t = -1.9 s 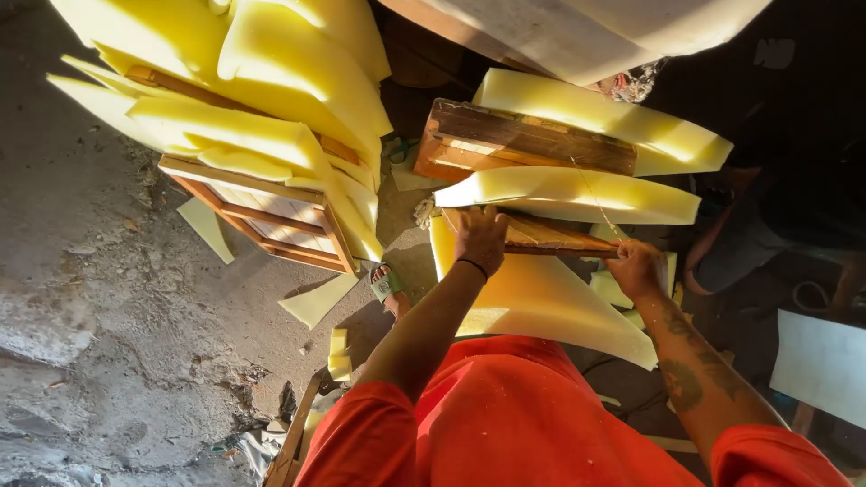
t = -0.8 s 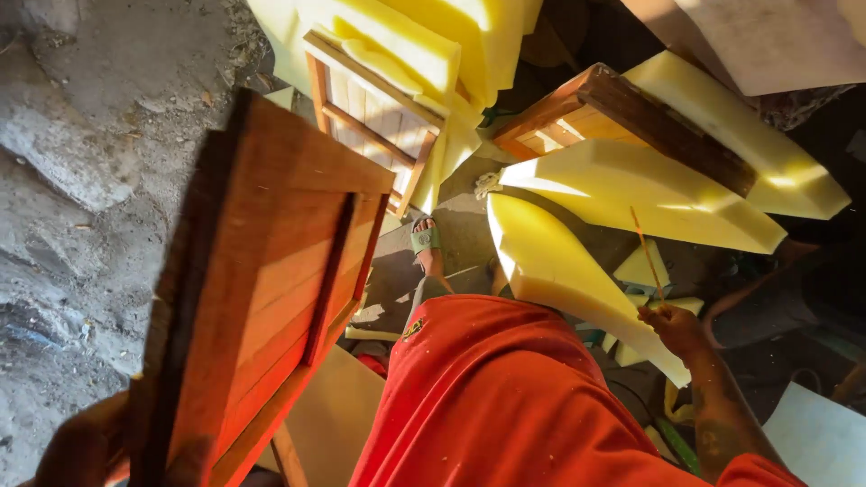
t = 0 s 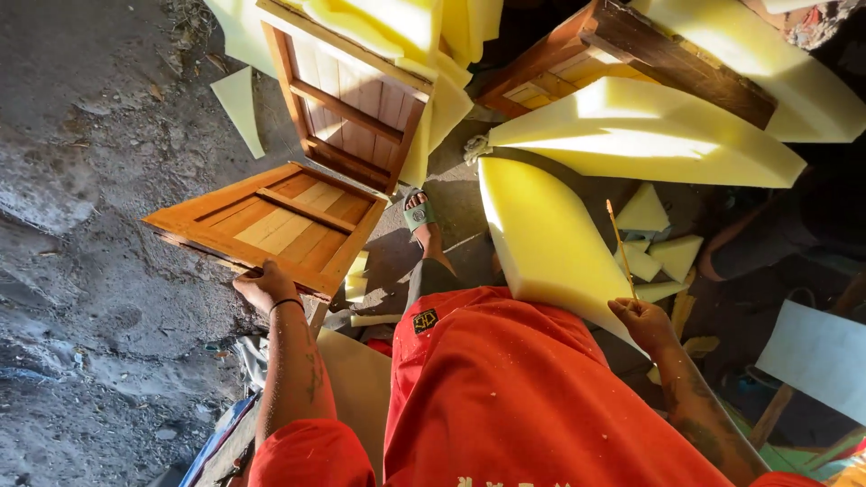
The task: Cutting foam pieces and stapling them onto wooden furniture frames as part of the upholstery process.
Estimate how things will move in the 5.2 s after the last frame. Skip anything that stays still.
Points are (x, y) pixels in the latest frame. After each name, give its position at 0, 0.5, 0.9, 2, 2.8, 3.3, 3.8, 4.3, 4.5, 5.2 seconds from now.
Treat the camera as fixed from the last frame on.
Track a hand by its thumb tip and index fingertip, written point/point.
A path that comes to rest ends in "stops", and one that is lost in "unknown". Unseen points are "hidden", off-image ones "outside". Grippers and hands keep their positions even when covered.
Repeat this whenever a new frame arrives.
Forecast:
orange slatted wooden panel: (277, 227) (294, 214) (292, 213) (294, 214) (295, 212) (299, 211) (307, 260) (397, 274) (491, 251) (599, 204)
orange hacksaw blade: (622, 252) (626, 251) (628, 249) (627, 249) (628, 252) (627, 248) (612, 247) (623, 242) (620, 250) (635, 298)
rectangular yellow foam sheet: (555, 246) (559, 240) (562, 236) (562, 237) (565, 237) (568, 240) (603, 242) (632, 251) (643, 263) (676, 287)
left hand: (269, 263)/(257, 277) (283, 248)/(272, 262) (277, 244)/(263, 258) (283, 244)/(271, 257) (290, 237)/(274, 251) (293, 241)/(276, 254) (281, 309)/(260, 313) (371, 354)/(365, 309) (475, 325)/(487, 286) (586, 230)/(605, 207)
right hand: (608, 301)/(622, 323) (608, 301)/(621, 324) (608, 300)/(622, 323) (607, 299)/(622, 322) (605, 301)/(621, 323) (604, 311)/(633, 323) (620, 301)/(637, 305) (637, 300)/(660, 302) (634, 306)/(654, 308) (638, 316)/(654, 335)

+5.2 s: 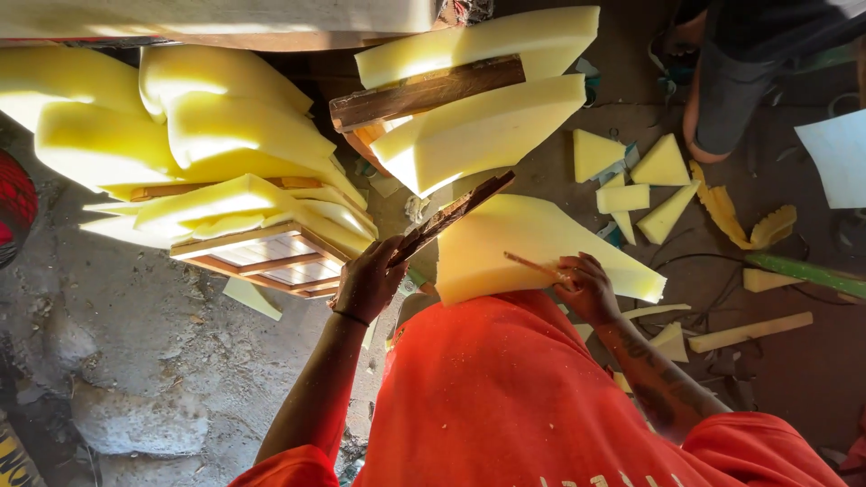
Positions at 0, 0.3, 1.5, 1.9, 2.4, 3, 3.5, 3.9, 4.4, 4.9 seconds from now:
orange slatted wooden panel: (447, 219) (470, 206) (477, 190) (496, 181) (476, 149) (465, 155) (465, 155) (449, 159) (454, 182) (447, 195)
orange hacksaw blade: (537, 268) (497, 264) (487, 231) (503, 244) (499, 236) (479, 225) (473, 175) (427, 118) (436, 160) (406, 146)
rectangular yellow foam sheet: (528, 250) (506, 246) (516, 218) (519, 223) (511, 212) (489, 219) (479, 231) stops
rectangular yellow foam sheet: (474, 135) (474, 135) (474, 135) (474, 135) (474, 135) (474, 135) (474, 135) (474, 135) (472, 157) (432, 163)
left hand: (405, 264)/(404, 239) (434, 238)/(444, 217) (462, 208)/(466, 189) (482, 192)/(490, 179) (441, 157)/(439, 134) (404, 295)/(391, 296) (384, 354)/(381, 353) (339, 396)/(336, 389) (406, 408)/(403, 404) (393, 387)/(384, 385)
right hand: (553, 280)/(572, 289) (525, 267)/(544, 275) (527, 241)/(542, 238) (533, 252)/(545, 250) (532, 247)/(546, 244) (526, 236)/(533, 232) (486, 210)/(513, 198) (478, 142)/(489, 130) (487, 183)/(498, 170) (452, 161)/(460, 158)

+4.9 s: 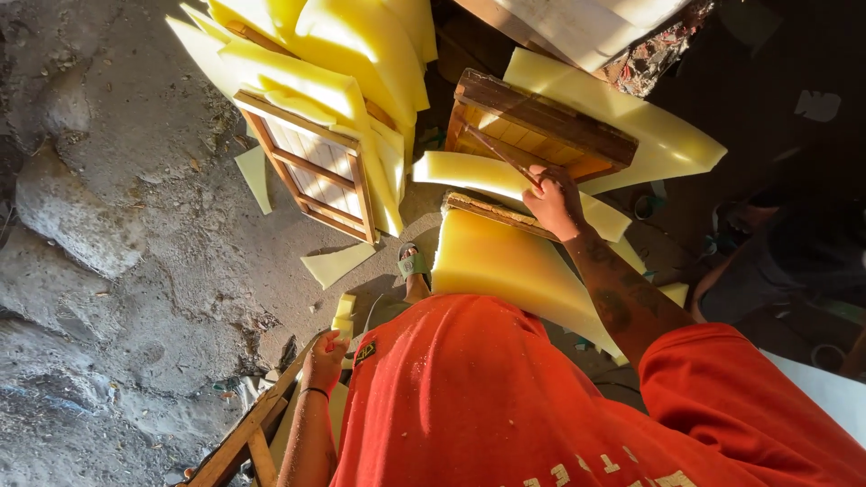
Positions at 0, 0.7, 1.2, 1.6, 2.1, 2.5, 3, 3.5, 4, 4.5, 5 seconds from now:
orange slatted wooden panel: (501, 215) (500, 200) (521, 181) (522, 185) (510, 214) (485, 198) (498, 166) (513, 163) (473, 259) (492, 273) (494, 294)
orange hacksaw blade: (502, 154) (478, 132) (494, 178) (490, 182) (478, 189) (445, 170) (481, 248) (562, 289) (595, 402) (700, 382) (735, 338)
rectangular yellow foam sheet: (511, 266) (511, 266) (511, 266) (511, 266) (511, 266) (511, 266) (517, 247) (529, 285) (545, 394) (619, 359) (653, 354)
rectangular yellow foam sheet: (517, 183) (519, 172) (525, 138) (525, 138) (525, 138) (525, 138) (525, 138) (508, 98) (486, 182) (478, 202) (473, 254)
left hand: (349, 339)/(340, 332) (363, 341)/(353, 334) (360, 348)/(352, 345) (360, 333)/(352, 325) (358, 351)/(353, 346) (363, 346)/(357, 341) (386, 280)/(381, 269) (482, 173)/(494, 109) (469, 256)/(494, 221) (475, 252)/(501, 232) (482, 289)/(483, 259)
right hand: (528, 192)/(538, 194) (529, 171)/(530, 173) (522, 208)/(533, 201) (539, 200)/(549, 206) (524, 223)/(520, 215) (489, 204)/(491, 197) (512, 291)/(539, 283) (556, 343)/(565, 340) (548, 449)/(555, 457) (636, 423)/(651, 439) (704, 403)/(725, 415)

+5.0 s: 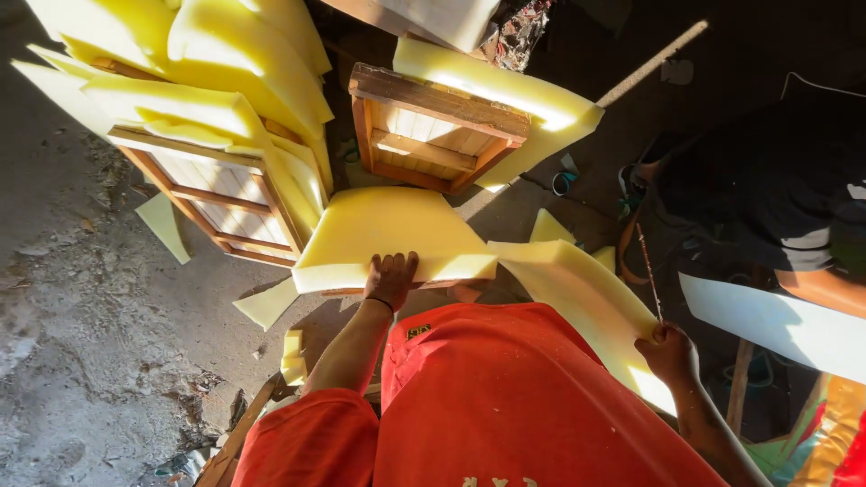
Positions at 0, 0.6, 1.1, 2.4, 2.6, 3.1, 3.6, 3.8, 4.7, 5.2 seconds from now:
orange slatted wooden panel: (430, 285) (385, 397) (373, 408) (332, 416) (353, 424) (404, 427) (414, 427) (411, 418) (413, 406) (415, 411)
orange hacksaw blade: (649, 273) (618, 283) (602, 291) (453, 169) (425, 139) (418, 114) (418, 130) (408, 123) (403, 120) (381, 83)
rectangular yellow foam sheet: (589, 308) (558, 305) (551, 316) (441, 218) (424, 203) (423, 172) (425, 180) (420, 177) (415, 173) (404, 170)
rectangular yellow foam sheet: (392, 243) (350, 346) (323, 396) (265, 442) (282, 467) (372, 474) (384, 482) (392, 469) (396, 455) (402, 470)
left hand: (418, 284)/(411, 253) (388, 391)/(378, 360) (368, 406)/(353, 377) (342, 460)/(312, 481) (367, 475)/outside (452, 469)/outside (458, 472)/outside (454, 464)/outside (463, 455)/(441, 484) (467, 450)/(466, 486)
right hand: (638, 340)/(658, 346) (604, 347)/(628, 356) (595, 352)/(621, 364) (485, 226)/(508, 219) (463, 190)/(485, 182) (460, 150)/(472, 141) (459, 162)/(470, 148) (455, 155)/(465, 141) (447, 158)/(453, 136) (433, 136)/(455, 120)

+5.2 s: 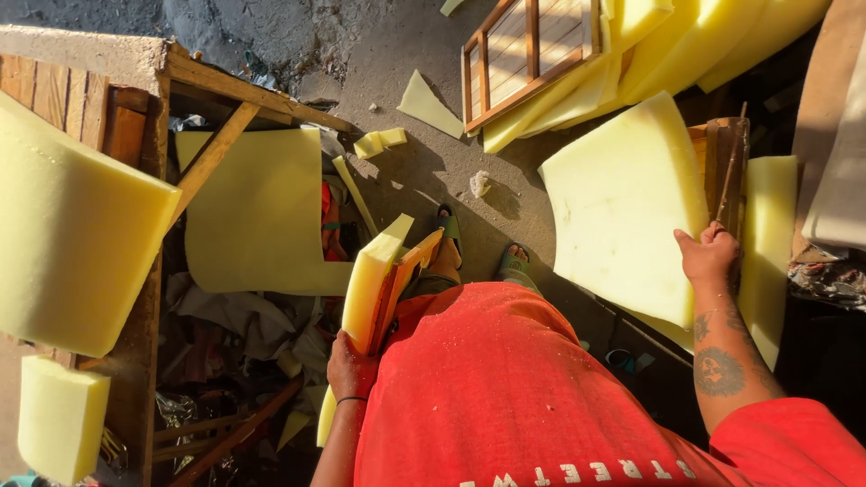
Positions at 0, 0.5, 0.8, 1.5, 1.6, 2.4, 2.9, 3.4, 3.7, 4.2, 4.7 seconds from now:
orange slatted wooden panel: (402, 284) (398, 300) (387, 316) (380, 320) (379, 316) (352, 370) (322, 398) (325, 407) (303, 407) (278, 427) (281, 418)
orange hacksaw blade: (732, 165) (704, 171) (715, 168) (711, 203) (713, 206) (673, 240) (624, 239) (567, 252) (491, 291) (469, 290) (424, 182)
rectangular yellow foam sheet: (625, 210) (625, 208) (627, 210) (620, 226) (619, 224) (603, 250) (564, 281) (536, 296) (469, 334) (435, 328) (394, 224)
rectangular yellow foam sheet: (369, 291) (353, 312) (341, 327) (321, 329) (320, 329) (258, 386) (224, 435) (236, 452) (206, 445) outside outside
left hand: (385, 342)/(354, 349) (370, 375)/(352, 368) (365, 382)/(346, 382) (343, 390)/(322, 389) (341, 394)/(322, 390) (299, 418)/(272, 426) (264, 458)/(240, 466) (268, 467)/(243, 464) (236, 465)/(220, 457) (224, 433)/(220, 434) (108, 327)/(137, 315)
right hand: (678, 231)/(709, 250) (676, 225)/(696, 232) (678, 225)/(703, 232) (676, 259)/(698, 265) (678, 265)/(697, 272) (634, 287)/(655, 298) (602, 302)/(619, 313) (572, 317)/(588, 328) (504, 352)/(517, 367) (473, 352)/(481, 370) (434, 242)/(439, 259)

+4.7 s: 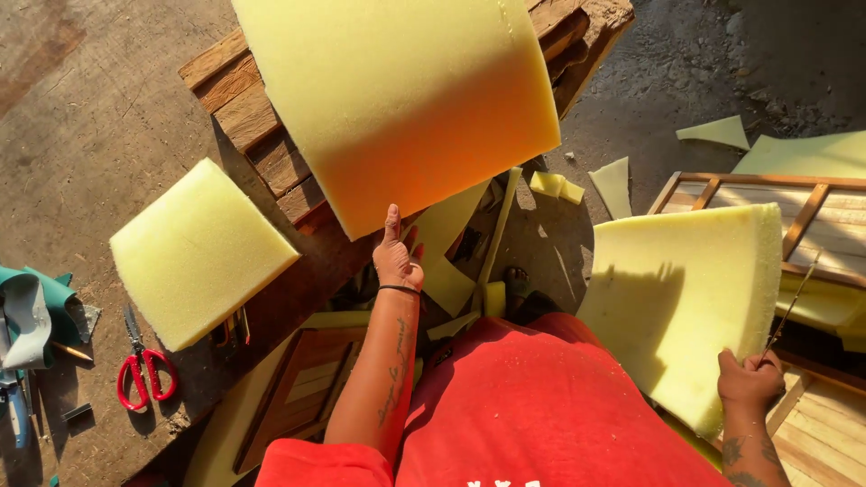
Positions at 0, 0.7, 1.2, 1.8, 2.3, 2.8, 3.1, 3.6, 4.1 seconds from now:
orange hacksaw blade: (792, 306) hidden hidden (335, 17) outside outside outside outside outside
rectangular yellow foam sheet: (683, 304) (772, 100) (627, 2) (324, 74) (339, 52) outside (386, 3) (384, 4) outside
large curved yellow foam sheet: (399, 95) (251, 72) (8, 268) (42, 290) stops
left hand: (395, 210)/(397, 210) (134, 135)/(125, 74) outside (151, 446)/(176, 440) (314, 201)/(312, 227) (262, 164)/(248, 174) (282, 195)/(259, 224) (254, 168)/(233, 176) (131, 93)/(126, 129)
right hand: (731, 352)/(747, 375) (846, 151)/outside outside/(667, 19) (375, 116)/(386, 117) outside outside outside outside outside

